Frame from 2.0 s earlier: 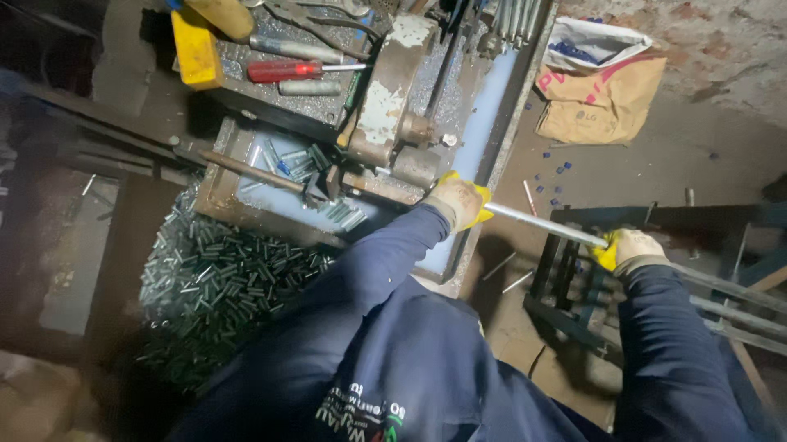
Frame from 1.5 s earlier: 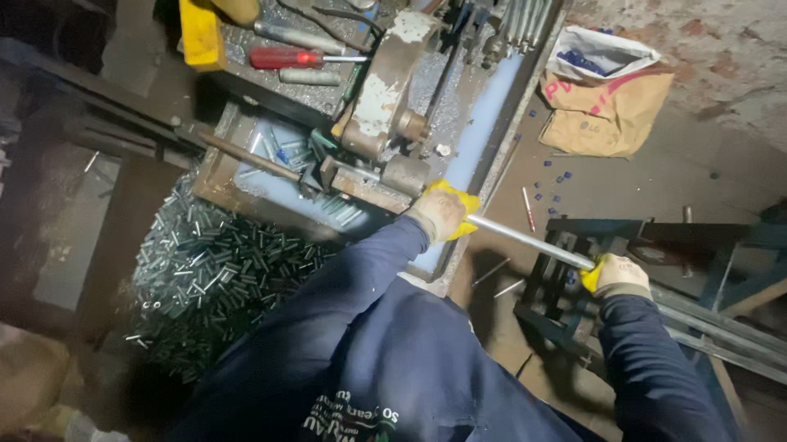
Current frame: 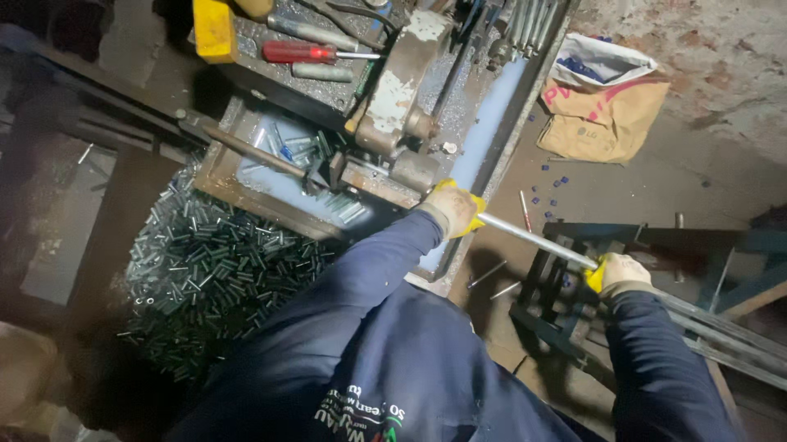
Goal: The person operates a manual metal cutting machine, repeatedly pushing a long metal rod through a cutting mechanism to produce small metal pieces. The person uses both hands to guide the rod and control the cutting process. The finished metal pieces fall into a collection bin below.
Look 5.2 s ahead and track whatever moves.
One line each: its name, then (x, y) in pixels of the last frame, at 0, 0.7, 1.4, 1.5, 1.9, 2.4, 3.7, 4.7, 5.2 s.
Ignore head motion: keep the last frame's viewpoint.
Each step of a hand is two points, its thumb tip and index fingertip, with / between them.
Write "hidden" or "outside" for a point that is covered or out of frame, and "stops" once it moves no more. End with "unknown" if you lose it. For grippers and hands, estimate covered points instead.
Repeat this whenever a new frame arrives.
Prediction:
right hand: (586, 276)/(601, 271) (621, 276)/(639, 286) (597, 284)/(610, 276) (598, 278)/(607, 277) (600, 274)/(616, 256) (578, 279)/(600, 278) (584, 274)/(608, 271) (579, 249)/(599, 264) (587, 272)/(605, 267)

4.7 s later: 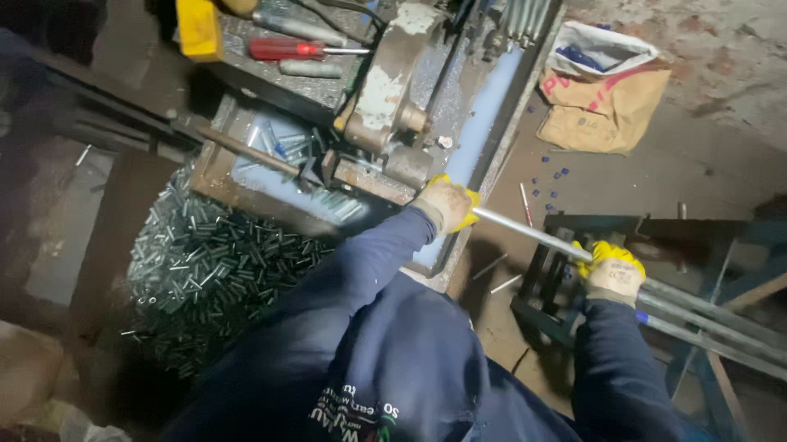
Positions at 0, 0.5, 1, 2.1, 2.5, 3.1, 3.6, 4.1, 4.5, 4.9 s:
right hand: (573, 247)/(593, 261) (582, 269)/(599, 264) (611, 275)/(623, 258) (597, 276)/(609, 262) (577, 248)/(597, 263) (585, 271)/(600, 265) (614, 285)/(621, 275) (587, 276)/(605, 270) (599, 277)/(609, 265) (574, 261)/(593, 256)

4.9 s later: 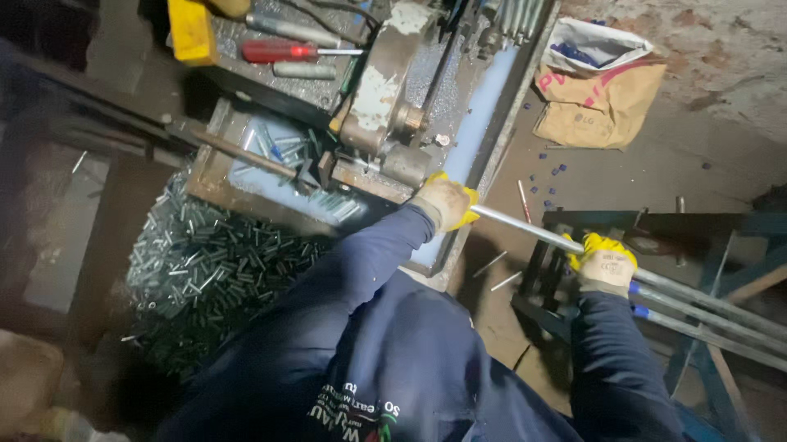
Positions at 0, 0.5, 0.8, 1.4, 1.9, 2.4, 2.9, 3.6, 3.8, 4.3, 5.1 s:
right hand: (571, 253)/(590, 248) (578, 262)/(587, 258) (572, 246)/(587, 246) (615, 276)/(626, 271) (595, 267)/(609, 257) (587, 269)/(601, 260) (598, 264)/(607, 252) (571, 259)/(576, 257) (573, 255)/(581, 253) (618, 271)/(626, 259) (589, 261)/(596, 259)

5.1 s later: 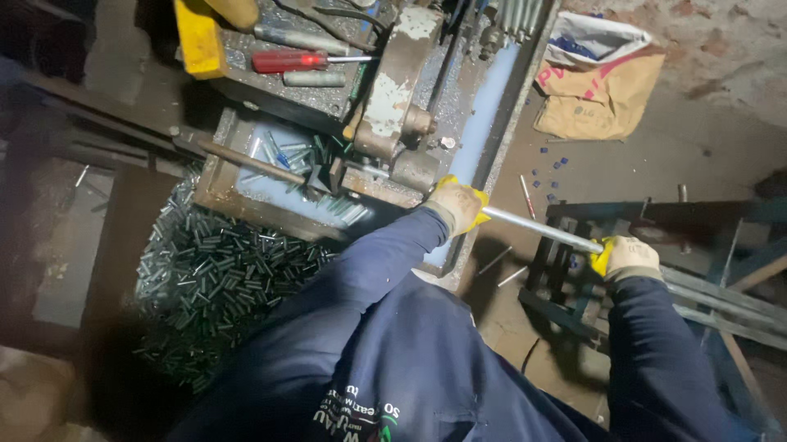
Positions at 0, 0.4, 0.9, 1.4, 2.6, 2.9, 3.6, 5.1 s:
right hand: (595, 255)/(602, 252) (589, 241)/(604, 239) (586, 260)/(590, 256) (587, 248)/(601, 249) (597, 259)/(608, 252) (593, 245)/(605, 241) (577, 254)/(584, 248) (591, 254)/(596, 251)

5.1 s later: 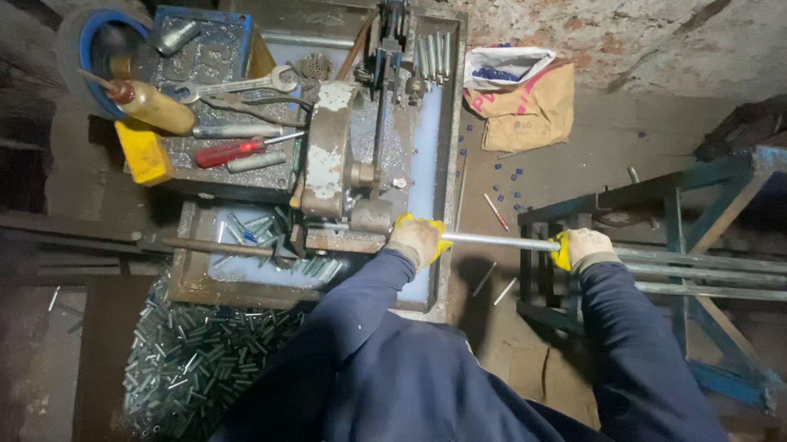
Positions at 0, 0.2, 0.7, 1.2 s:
right hand: (561, 252)/(565, 248) (554, 246)/(562, 237) (546, 260)/(550, 253) (544, 245)/(553, 240)

